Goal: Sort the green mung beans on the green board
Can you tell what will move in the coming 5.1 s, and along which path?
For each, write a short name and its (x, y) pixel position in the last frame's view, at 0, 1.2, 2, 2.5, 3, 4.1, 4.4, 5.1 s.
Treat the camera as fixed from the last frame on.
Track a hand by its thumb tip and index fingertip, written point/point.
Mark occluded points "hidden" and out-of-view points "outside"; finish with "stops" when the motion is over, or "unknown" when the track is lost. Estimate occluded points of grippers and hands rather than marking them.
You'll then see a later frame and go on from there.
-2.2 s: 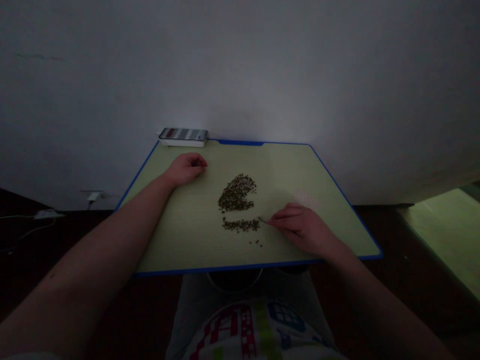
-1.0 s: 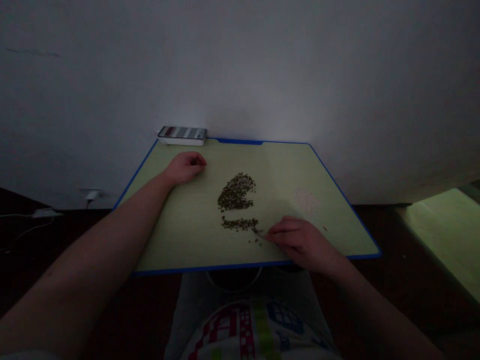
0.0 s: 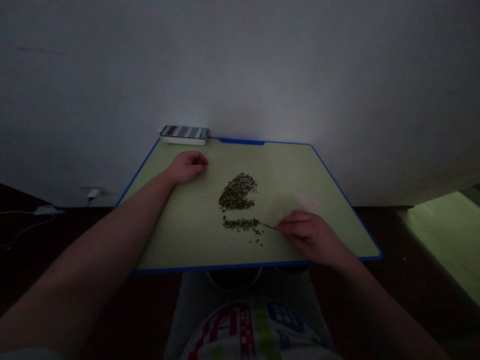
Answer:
clear plastic protractor: (271, 227) (261, 233) (258, 234) (245, 256) (235, 244) (259, 250) (253, 246) (256, 240)
small cluster of mung beans: (257, 241) (257, 241) (254, 242) (239, 265) hidden hidden hidden hidden
right hand: (288, 232)/(272, 233) (274, 237)/(261, 240) (267, 233)/(257, 224) (255, 256)/(243, 244) (245, 244)/(233, 234) (277, 264)/(261, 258) (265, 262)/(252, 255) (265, 256)/(252, 247)

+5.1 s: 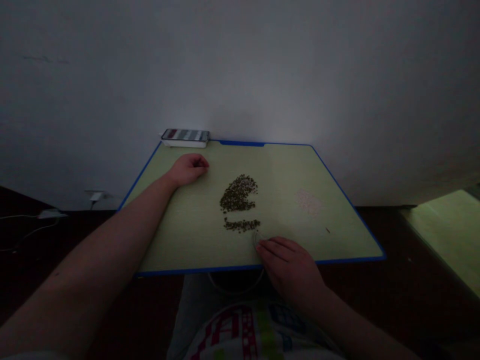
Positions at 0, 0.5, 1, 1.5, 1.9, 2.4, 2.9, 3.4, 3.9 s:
clear plastic protractor: (257, 241) (271, 235) (266, 237) (265, 248) (261, 243) (260, 237) (274, 234) (275, 232) (269, 227)
right hand: (266, 258)/(254, 249) (284, 248)/(272, 240) (279, 247)/(267, 241) (278, 259)/(268, 254) (275, 258)/(262, 252) (267, 252)/(258, 246) (282, 250)/(274, 243) (282, 245)/(272, 238) (277, 242)/(266, 236)

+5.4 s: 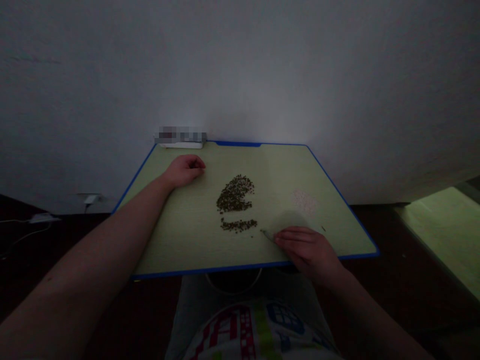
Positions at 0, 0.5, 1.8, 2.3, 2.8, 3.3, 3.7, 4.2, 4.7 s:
clear plastic protractor: (269, 236) (261, 229) (257, 227) (261, 226) (256, 225) (260, 217) (283, 206) (263, 223) (260, 210)
right hand: (286, 247)/(273, 244) (272, 243)/(261, 237) (266, 239)/(254, 235) (269, 239)/(260, 234) (267, 238)/(255, 233) (264, 230)/(256, 223) (285, 212)/(281, 208) (269, 235)/(262, 229) (265, 219)/(258, 214)

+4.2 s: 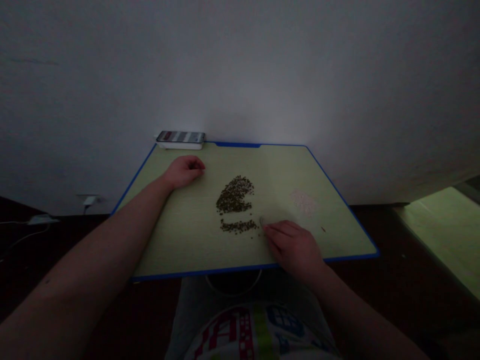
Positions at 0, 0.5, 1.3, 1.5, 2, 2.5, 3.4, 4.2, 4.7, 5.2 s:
clear plastic protractor: (263, 224) (260, 211) (283, 213) (288, 209) (273, 218) (270, 220) (267, 227) (270, 228) (271, 229) (265, 231)
right hand: (269, 236)/(262, 231) (265, 221)/(258, 215) (289, 225)/(281, 218) (293, 219)/(286, 214) (286, 227)/(276, 217) (281, 221)/(272, 212) (279, 225)/(269, 216) (281, 227)/(273, 218) (282, 229)/(273, 220) (278, 230)/(269, 222)

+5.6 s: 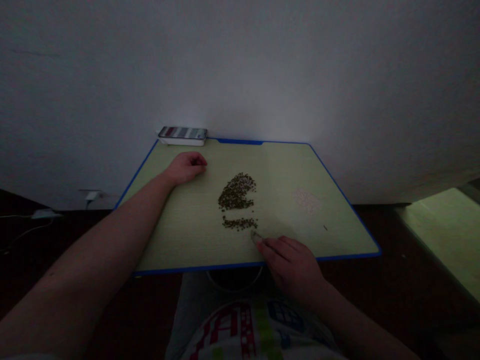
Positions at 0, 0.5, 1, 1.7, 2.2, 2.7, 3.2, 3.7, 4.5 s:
clear plastic protractor: (257, 239) (261, 235) (274, 228) (269, 231) (270, 224) (286, 214) (270, 228) (270, 227) (280, 212)
right hand: (271, 257)/(256, 246) (276, 251)/(261, 240) (288, 246)/(274, 235) (282, 248)/(270, 237) (282, 240)/(271, 229) (296, 228)/(286, 217) (285, 241)/(271, 232) (285, 243)/(273, 232) (288, 224)/(279, 214)

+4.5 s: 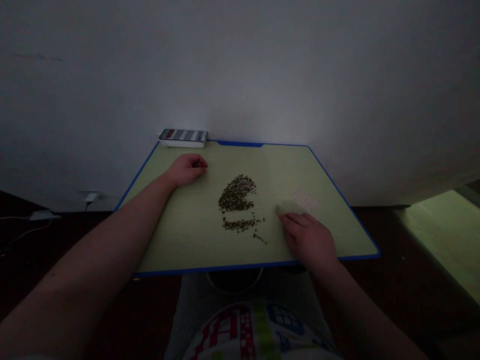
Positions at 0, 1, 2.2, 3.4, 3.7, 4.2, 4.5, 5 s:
clear plastic protractor: (280, 214) (266, 218) (267, 228) (256, 241) (249, 252) (238, 258) (258, 252) (239, 254)
small cluster of mung beans: (259, 237) (259, 237) (259, 237) (254, 250) (244, 262) hidden hidden hidden
right hand: (288, 226)/(279, 216) (274, 220)/(262, 219) (280, 233)/(268, 228) (266, 237)/(258, 229) (261, 250)/(252, 238) (249, 260)/(238, 246) (271, 254)/(262, 245) (250, 250)/(240, 239)

